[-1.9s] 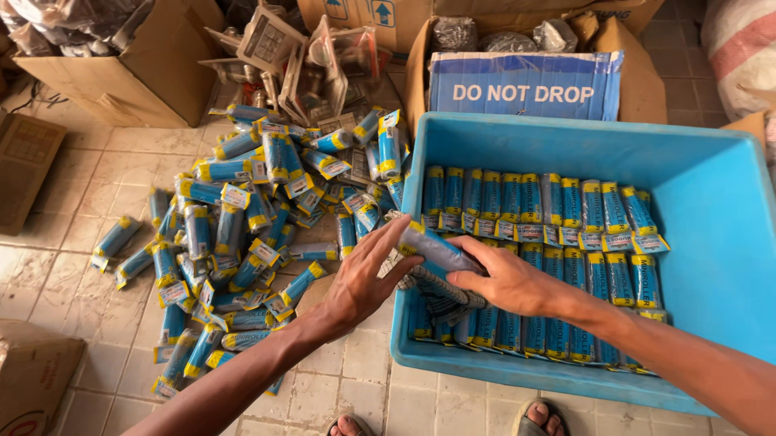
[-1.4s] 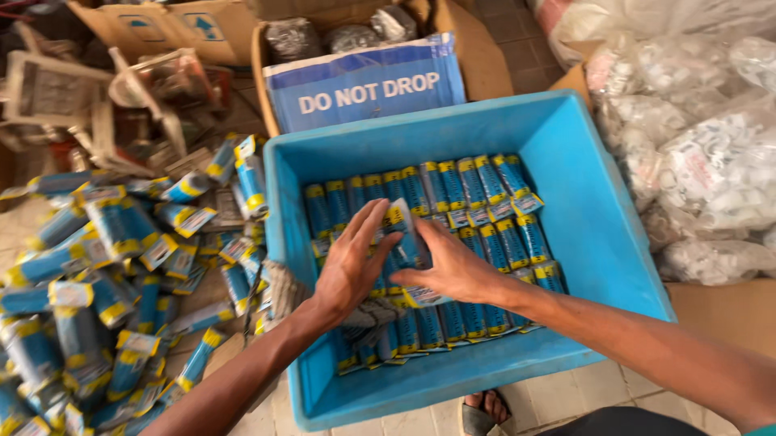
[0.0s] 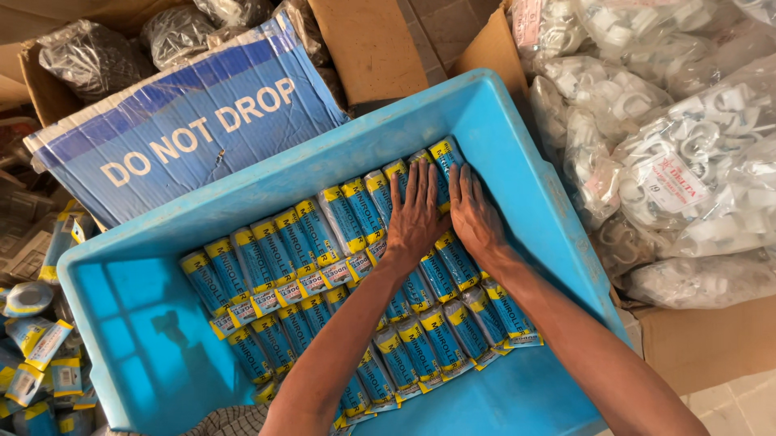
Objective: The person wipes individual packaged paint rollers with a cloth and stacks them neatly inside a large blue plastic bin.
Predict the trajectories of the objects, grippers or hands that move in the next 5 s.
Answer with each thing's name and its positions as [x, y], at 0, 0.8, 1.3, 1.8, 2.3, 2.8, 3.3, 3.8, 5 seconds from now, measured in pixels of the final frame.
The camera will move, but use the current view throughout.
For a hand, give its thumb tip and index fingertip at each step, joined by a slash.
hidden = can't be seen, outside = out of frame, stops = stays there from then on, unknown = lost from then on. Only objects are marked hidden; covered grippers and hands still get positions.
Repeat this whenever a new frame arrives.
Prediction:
left hand: [456, 213]/[436, 168] [407, 216]/[371, 176] [395, 228]/[355, 188] [396, 227]/[371, 186] [407, 221]/[386, 181] [411, 210]/[394, 172] [344, 239]/[315, 209] [292, 254]/[252, 239] [81, 328]/[31, 310]
right hand: [450, 194]/[451, 166] [436, 200]/[438, 163] [463, 196]/[448, 162] [403, 192]/[429, 152] [403, 194]/[422, 155] [412, 202]/[420, 165] [384, 223]/[383, 183] [317, 265]/[289, 234] [131, 320]/[65, 297]

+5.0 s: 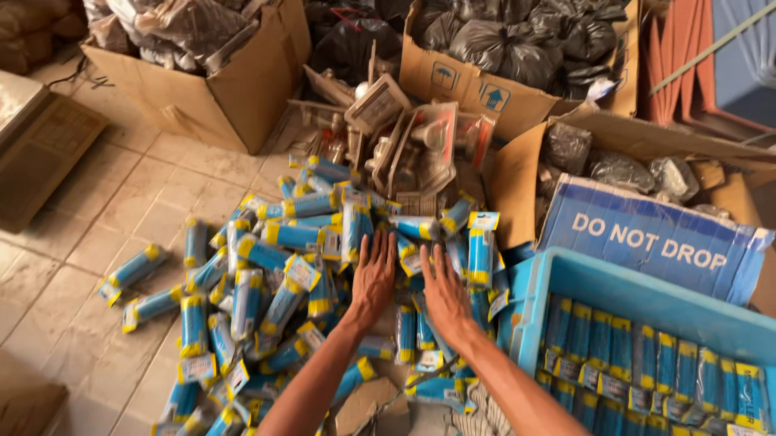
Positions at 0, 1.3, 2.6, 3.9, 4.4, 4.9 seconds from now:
checkered cloth: [483, 418] [483, 418] outside outside outside outside
blue and yellow packaged paint roller: hidden [470, 426] [476, 420] outside [518, 421] outside
left hand: [389, 264]/[393, 234] outside/[435, 391] [416, 431]/[443, 403] outside outside/[510, 434] outside
right hand: [431, 290]/[424, 246] outside/[513, 430] outside outside [577, 430]/[579, 378] [574, 432]/outside

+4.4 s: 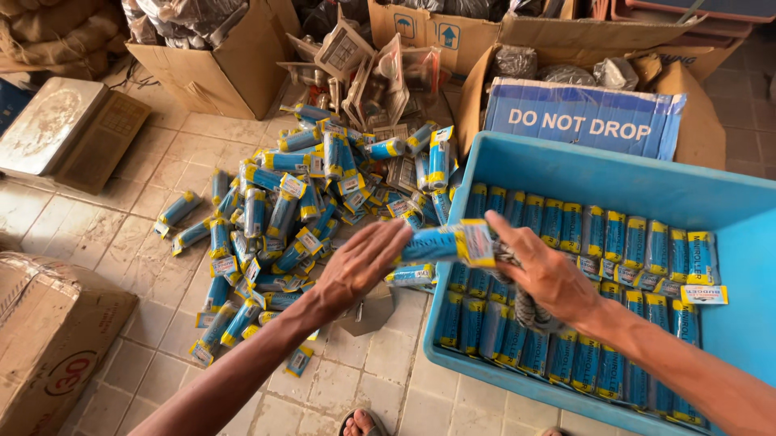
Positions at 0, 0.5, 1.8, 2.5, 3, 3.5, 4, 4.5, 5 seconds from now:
checkered cloth: [524, 291] [523, 318] [487, 237] [484, 242] [531, 240] [419, 290] [500, 327] [500, 327] [482, 347]
blue and yellow packaged paint roller: [439, 243] [452, 267] [429, 241] [428, 254] [377, 232] [408, 243] [474, 237] [517, 236] [523, 257]
left hand: [403, 259]/[414, 229] [412, 260]/[433, 243] [421, 249]/[432, 239] [408, 265]/[423, 242] [344, 254]/[342, 230] [371, 263]/[375, 238] [455, 234]/[454, 198] [512, 264]/[509, 194] [481, 324]/[486, 307]
right hand: [504, 266]/[493, 216] [487, 251]/[491, 271] [462, 273]/[432, 255] [472, 276]/[448, 254] [541, 253]/[534, 226] [420, 351]/[401, 321] [474, 259]/[480, 215] [518, 239]/[533, 210] [523, 258]/[539, 238]

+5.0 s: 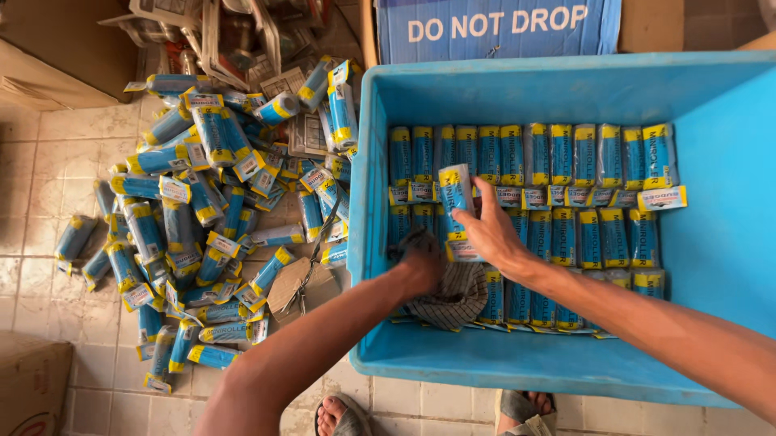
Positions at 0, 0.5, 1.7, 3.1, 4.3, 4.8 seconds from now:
checkered cloth: [449, 291] [450, 289] [461, 315] [410, 357] [406, 341] [406, 341]
blue and yellow packaged paint roller: [457, 207] [446, 186] [400, 234] [385, 248] stops
blue and yellow packaged paint roller: hidden hidden hidden hidden [364, 198] [276, 202]
left hand: [442, 270]/[445, 250] [433, 264]/[429, 259] [416, 287]/[414, 250] [289, 250]/[292, 241] [373, 229]/[333, 196] [276, 232]/[250, 191]
right hand: [454, 211]/[473, 179] [441, 187]/[453, 165] [419, 253]/[407, 218] [387, 426]/[373, 379] [355, 208]/[373, 202] [281, 167]/[302, 170]

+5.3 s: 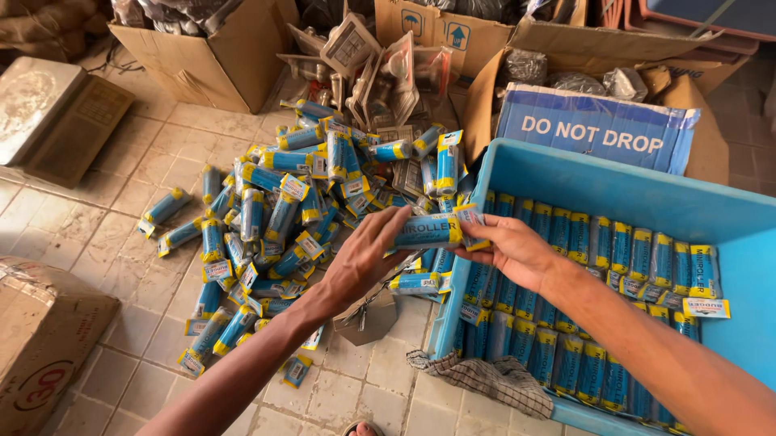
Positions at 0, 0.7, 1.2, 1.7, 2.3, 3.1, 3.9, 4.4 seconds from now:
checkered cloth: [491, 380] [491, 380] [462, 367] [505, 261] [492, 257] [490, 255] [506, 293] [524, 330]
blue and yellow packaged paint roller: [428, 231] [445, 264] [446, 263] hidden hidden hidden [456, 245] [474, 261]
left hand: [409, 249]/[412, 208] [404, 257]/[423, 239] [409, 261]/[423, 240] [441, 281]/[452, 263] [436, 261]/[446, 254] [437, 259]/[447, 249] [419, 245]/[440, 231] [440, 262]/[463, 247]
right hand: [461, 223]/[453, 224] [489, 390]/[480, 354] [511, 388]/[507, 398] [477, 293]/[453, 262] [481, 288]/[452, 265] [482, 280]/[450, 256] [515, 291]/[500, 248] [500, 296]/[490, 244]

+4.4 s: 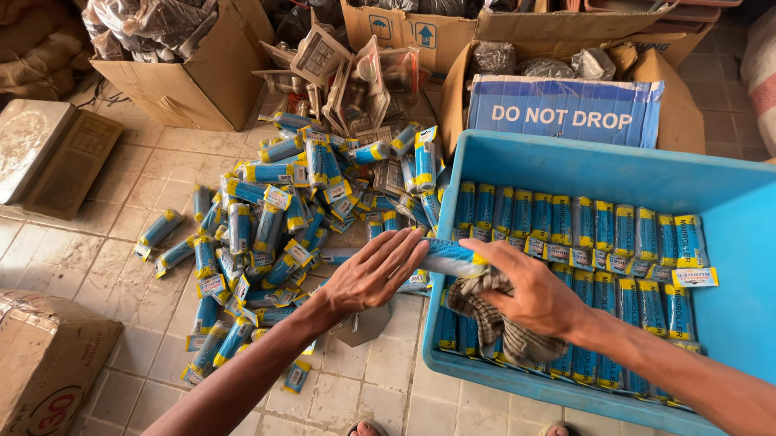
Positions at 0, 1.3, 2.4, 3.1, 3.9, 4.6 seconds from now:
checkered cloth: [503, 321] [496, 249] [471, 249] [466, 381] [479, 381] [479, 381]
blue and yellow packaged paint roller: [446, 258] [432, 248] hidden [408, 246] [486, 267] [475, 289]
left hand: [408, 262]/[429, 245] [410, 249]/[423, 235] [414, 260]/[418, 255] [372, 254]/[384, 234] [470, 251]/[481, 218] [450, 298]/[463, 286]
right hand: [479, 290]/[463, 239] [489, 270]/[458, 250] [459, 279]/[427, 261] [512, 420]/[489, 409] [489, 288]/[499, 245] [469, 285]/[480, 280]

